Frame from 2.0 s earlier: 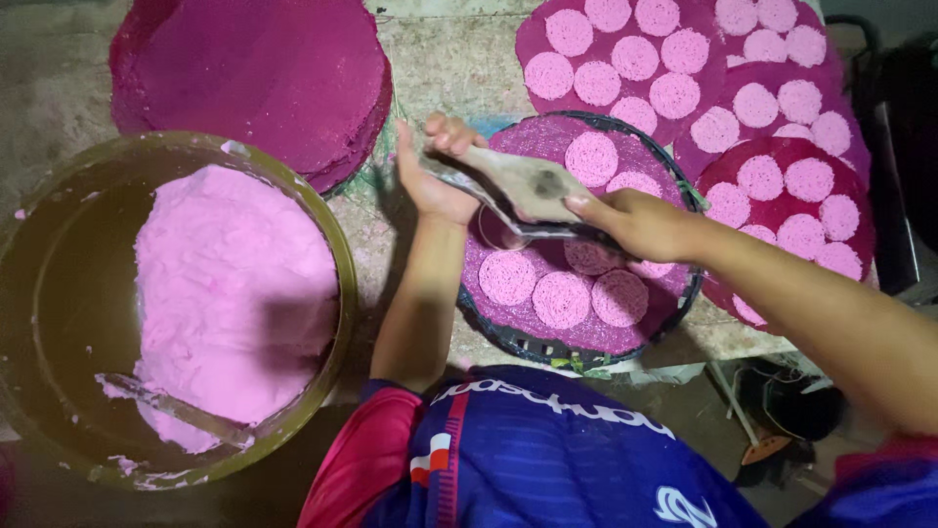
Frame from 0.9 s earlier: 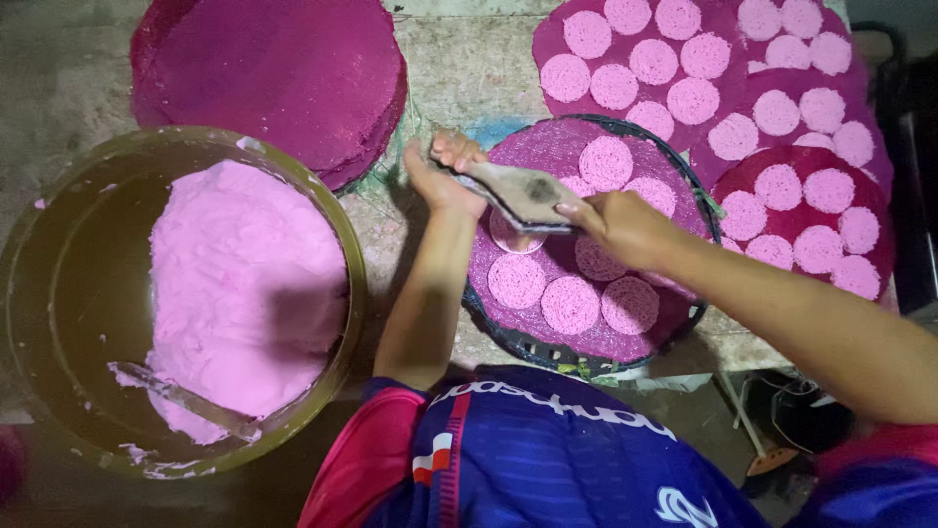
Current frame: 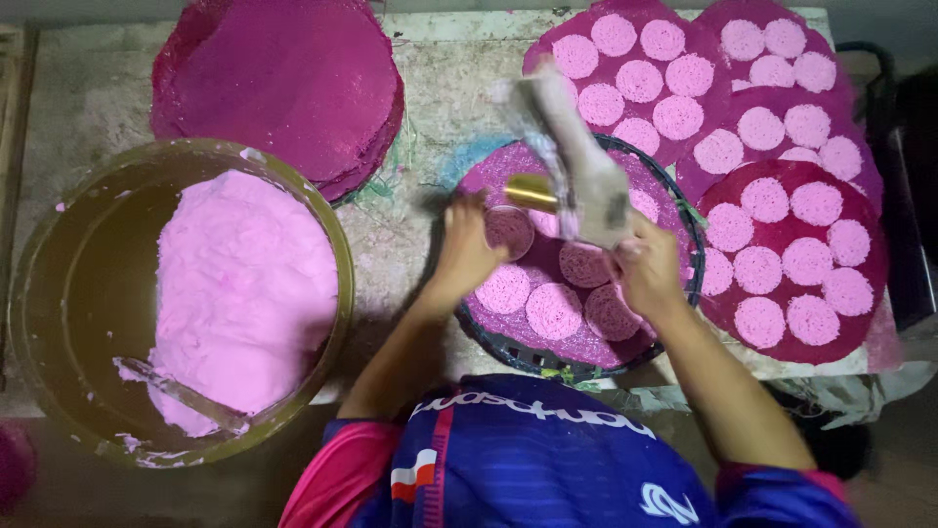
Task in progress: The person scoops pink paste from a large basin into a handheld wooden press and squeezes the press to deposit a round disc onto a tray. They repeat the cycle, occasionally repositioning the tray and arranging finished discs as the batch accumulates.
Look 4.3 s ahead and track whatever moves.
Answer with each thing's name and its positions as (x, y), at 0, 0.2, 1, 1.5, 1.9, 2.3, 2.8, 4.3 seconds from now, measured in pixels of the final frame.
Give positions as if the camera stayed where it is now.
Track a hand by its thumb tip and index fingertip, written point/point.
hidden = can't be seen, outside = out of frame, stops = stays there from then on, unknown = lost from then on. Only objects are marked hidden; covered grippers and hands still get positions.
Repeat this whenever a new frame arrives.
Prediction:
wooden hand press with brass nozzle: (583, 179) (676, 216) (704, 249) (468, 524) outside (62, 379) (59, 325) (110, 282)
metal spatula: (183, 395) (183, 395) (183, 395) (183, 395) (183, 395) (183, 395) hidden (153, 284)
thin white ring mold: (506, 233) (501, 230) (505, 155) (519, 157) stops
left hand: (509, 240)/(484, 186) (519, 259)/(486, 191) (582, 233)/(579, 121) outside/(501, 525) outside (68, 406)/(122, 358) (112, 327)/(98, 322) (145, 294)/(135, 281)
right hand: (632, 239)/(600, 240) (704, 284)/(657, 261) (712, 316)/(699, 293) (527, 526)/(531, 444) outside (149, 270)/(56, 275) (200, 321)/(218, 312) (232, 309)/(189, 275)

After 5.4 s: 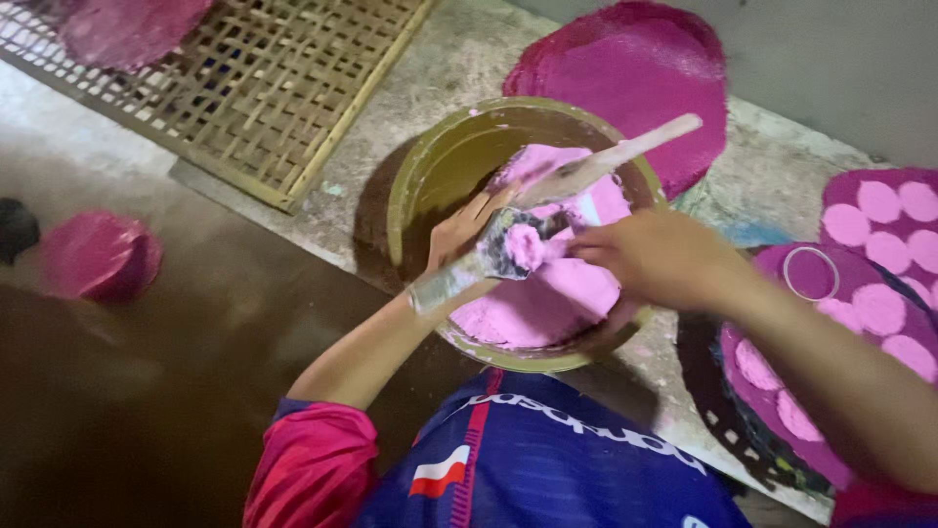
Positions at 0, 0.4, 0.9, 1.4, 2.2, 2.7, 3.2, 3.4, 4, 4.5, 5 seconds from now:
wooden hand press with brass nozzle: (522, 235) (464, 239) (458, 233) (446, 199) (619, 307) (750, 483) (867, 449) outside outside (883, 439) (820, 349)
metal spatula: (569, 248) (548, 266) (545, 271) (522, 272) (478, 301) stops
round black woven tray: (835, 367) (835, 367) (835, 367) (835, 367) (835, 367) (835, 367) (835, 367) (809, 393) (818, 392) (882, 391) (882, 391)
left hand: (510, 250)/(505, 196) (478, 261)/(468, 245) (460, 252)/(461, 248) (470, 223)/(446, 166) (571, 361)/(601, 329) (790, 492)/(781, 459) (836, 444)/(852, 389) (802, 292)/(775, 278) (720, 416)/(701, 375) (835, 299)/(900, 290) (734, 247)/(751, 250)
right hand: (584, 262)/(565, 245) (644, 308)/(619, 275) (610, 313)/(595, 274) (544, 295)/(536, 260) (751, 290)/(661, 208) outside outside/(863, 495) outside/(936, 516) outside/(923, 506) (934, 481)/(841, 502) (891, 390)/(862, 455)

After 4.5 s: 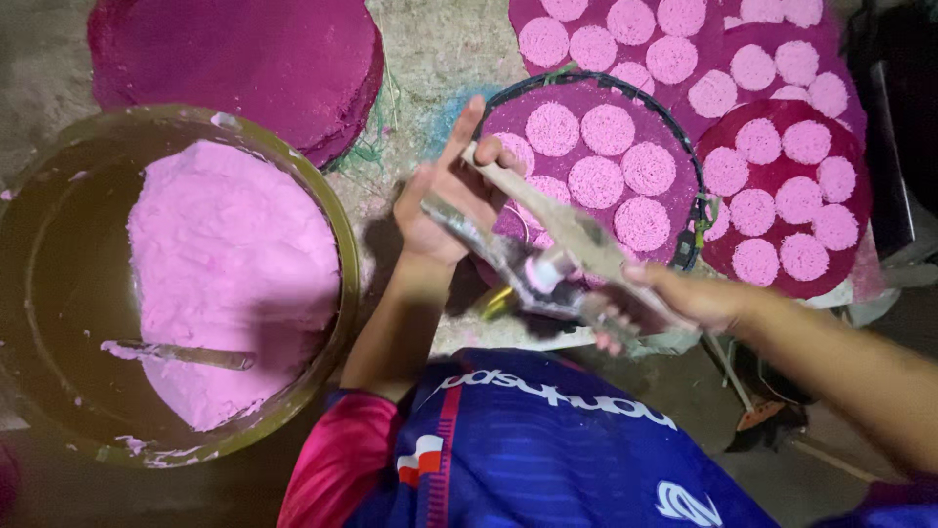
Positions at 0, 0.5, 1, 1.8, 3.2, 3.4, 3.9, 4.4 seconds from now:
wooden hand press with brass nozzle: (564, 257) (504, 194) (528, 190) (516, 189) (387, 212) stops
thin white ring mold: (507, 227) (507, 227) (507, 227) (507, 227) (507, 227) (507, 227) (507, 227) (485, 281)
round black woven tray: (583, 194) (583, 194) (583, 194) (583, 194) (571, 211) (576, 208) (551, 223) (547, 230)
left hand: (420, 172)/(478, 122) (370, 141)/(386, 135) (405, 129)/(424, 127) (400, 110)/(418, 116) (435, 125)/(402, 98) (466, 157)/(451, 138) (422, 201)/(410, 185) (496, 316)/(452, 241)
right hand: (622, 262)/(586, 312) (549, 210)/(573, 271) (566, 210)/(585, 238) (556, 208)/(576, 251) (667, 266)/(650, 254) (667, 255)/(650, 238) (641, 265)/(626, 254) (706, 265)/(709, 255)

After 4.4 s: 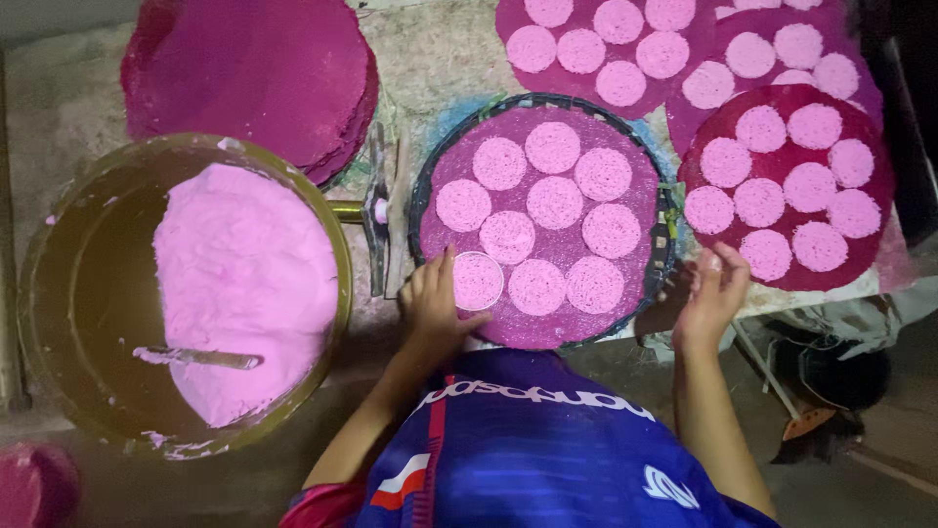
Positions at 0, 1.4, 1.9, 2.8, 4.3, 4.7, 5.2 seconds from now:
wooden hand press with brass nozzle: (381, 211) (381, 211) (381, 211) (381, 211) (381, 211) (370, 205) (381, 185)
thin white ring mold: (475, 280) (400, 333) stops
magenta mesh mat with pink discs: (538, 224) (536, 223) (536, 235) (792, 257) (722, 99) stops
left hand: (493, 316)/(446, 244) (429, 209)/(420, 197) (432, 208)/(424, 201) (765, 145)/(745, 132) (412, 283)/(409, 274) (406, 289)/(357, 258) (417, 227)/(359, 205)
right hand: (710, 257)/(714, 247) (640, 173)/(651, 166) (655, 172)/(658, 169) outside (522, 189)/(519, 168) (387, 246)/(385, 221) (471, 273)/(464, 257)

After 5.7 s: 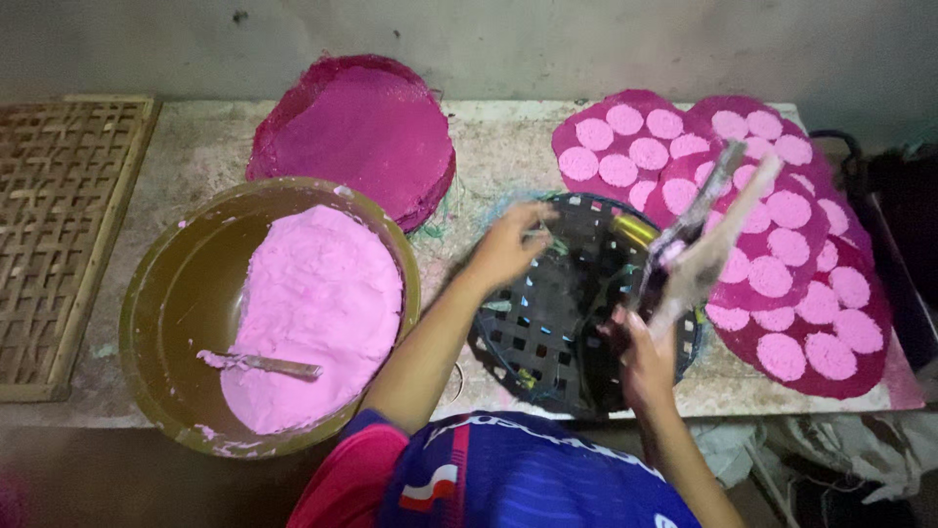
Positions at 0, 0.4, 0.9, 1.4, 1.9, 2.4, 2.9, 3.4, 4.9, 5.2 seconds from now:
wooden hand press with brass nozzle: (683, 264) (771, 360) (788, 354) (789, 338) (764, 331) (707, 307) (622, 295) (563, 308) (565, 296) (570, 289)
thin white ring mold: (447, 381) (447, 381) (447, 381) (447, 381) (446, 383) (445, 385) (546, 333) stops
magenta mesh mat: (356, 144) (350, 142) (436, 119) (581, 278) (583, 301) stops
left hand: (554, 237)/(559, 207) (456, 158)/(423, 116) (487, 95)/(490, 82) (603, 361)/(619, 348) (503, 347)/(505, 320) (443, 380)/(439, 378) (545, 287)/(539, 275) (453, 243)/(484, 261) (465, 233)/(492, 253) (472, 237)/(509, 248)
right hand: (632, 321)/(641, 298) (709, 393)/(741, 378) (726, 393)/(750, 383) (723, 382)/(741, 364) (701, 382)/(721, 352) (650, 370)/(672, 326) (664, 364)/(622, 337) (609, 323)/(633, 369) (596, 310)/(607, 321) (604, 307)/(613, 319)

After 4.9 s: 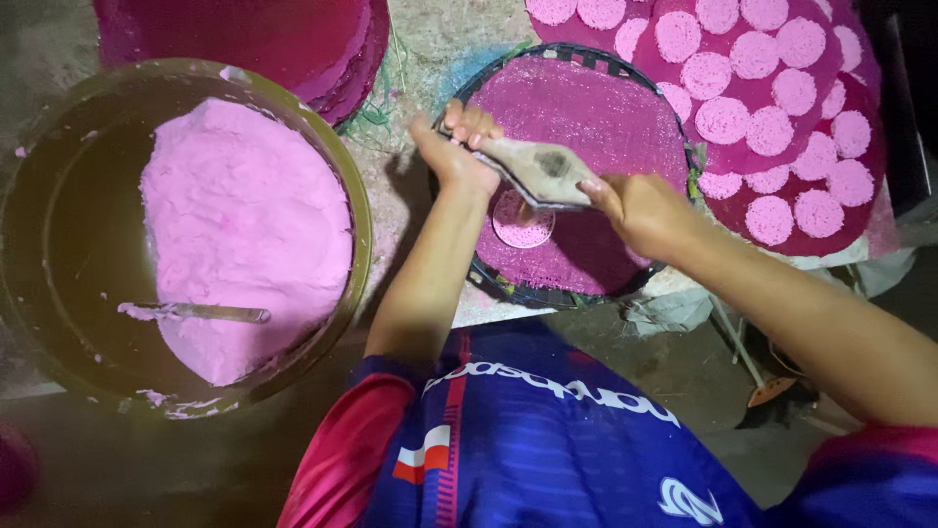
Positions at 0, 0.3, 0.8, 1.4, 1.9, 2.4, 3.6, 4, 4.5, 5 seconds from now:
wooden hand press with brass nozzle: (542, 172) (548, 162) (597, 160) (691, 192) (689, 196) (693, 195) hidden (465, 342) (71, 286) (70, 288)
metal spatula: (198, 311) (198, 311) (198, 311) (198, 311) (198, 311) (198, 311) (198, 311) (198, 311) (198, 311) (193, 262)
thin white ring mold: (523, 219) (523, 219) (523, 219) (521, 218) (519, 217) (516, 216) (480, 138) stops
left hand: (412, 101)/(449, 125) (422, 106)/(471, 116) (486, 232)/(483, 192) (509, 227)/(479, 188) (531, 249)/(476, 181) (532, 246)/(482, 181) (541, 329)/(568, 295) (384, 345)/(416, 290) (152, 320)/(134, 291) (125, 295)/(95, 280)
right hand: (581, 186)/(592, 196) (590, 180)/(598, 193) (638, 190)/(609, 198) (714, 242)/(661, 255) (708, 243)/(653, 253) (713, 240)/(659, 249) (712, 399)/(675, 371) (665, 395)/(688, 348) (227, 221)/(188, 169) (220, 264)/(238, 259)

